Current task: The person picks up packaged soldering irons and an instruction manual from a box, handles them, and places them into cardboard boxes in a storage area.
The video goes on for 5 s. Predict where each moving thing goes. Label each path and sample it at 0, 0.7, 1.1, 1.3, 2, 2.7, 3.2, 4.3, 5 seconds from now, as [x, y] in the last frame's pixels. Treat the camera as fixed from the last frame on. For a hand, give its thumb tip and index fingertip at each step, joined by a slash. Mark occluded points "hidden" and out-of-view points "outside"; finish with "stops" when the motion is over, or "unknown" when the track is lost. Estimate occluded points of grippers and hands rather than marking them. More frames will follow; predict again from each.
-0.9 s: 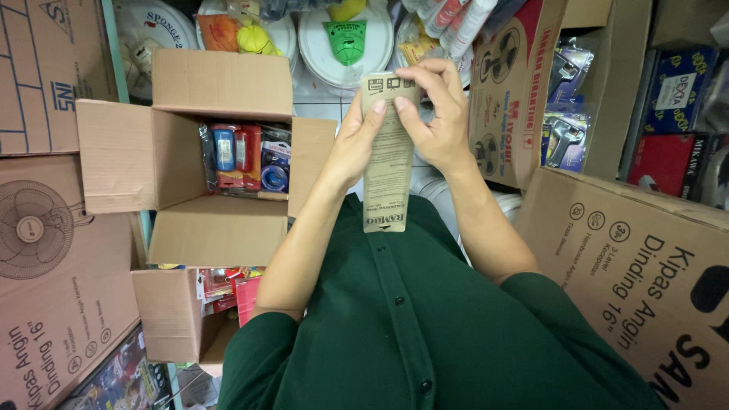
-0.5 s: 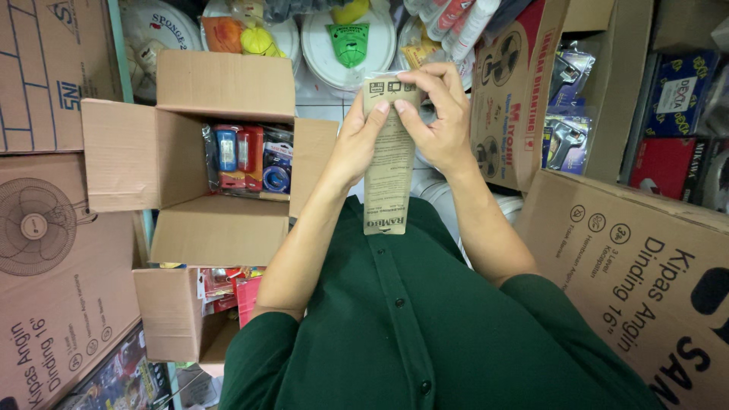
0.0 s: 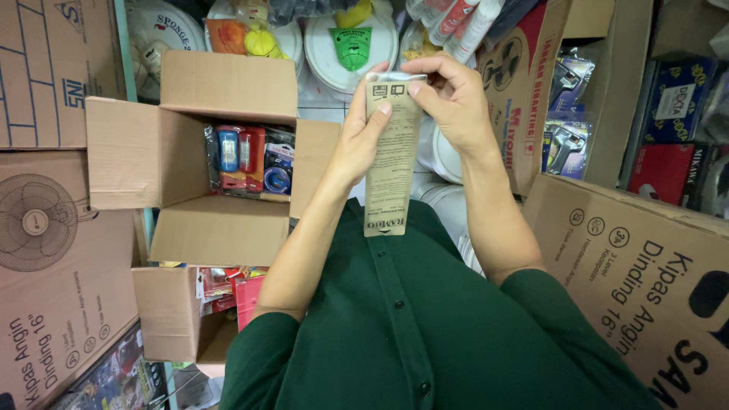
yellow Rambo soldering iron pack: [391, 156] [388, 158] [387, 156] [390, 156] [375, 149] [372, 124] [425, 92] [355, 22] outside
left hand: [387, 105]/[388, 72] [389, 100]/[393, 88] [376, 93]/[385, 85] [375, 96]/[386, 85] [349, 85]/[360, 83] [322, 76]/[328, 62] [339, 135]/[360, 133] [342, 81]/[330, 55] outside
right hand: [411, 88]/[407, 69] [410, 87]/[410, 77] [398, 113]/[420, 73] [402, 112]/[409, 92] [375, 140]/[370, 131] [411, 115]/[401, 86] [416, 90]/[430, 67] outside outside

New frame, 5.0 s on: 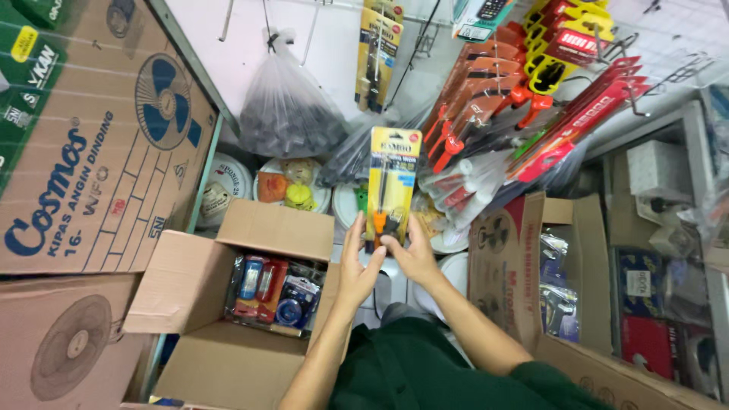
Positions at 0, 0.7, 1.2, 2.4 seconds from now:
yellow Rambo soldering iron pack: [391, 188] [355, 120] [360, 103] [341, 42]
left hand: [383, 248]/[360, 212] [364, 192]/[343, 155] [367, 172]/[345, 139] [375, 158]/[351, 131]
right hand: [383, 238]/[394, 206] [360, 176]/[378, 132] [362, 160]/[377, 117] [373, 140]/[370, 128]

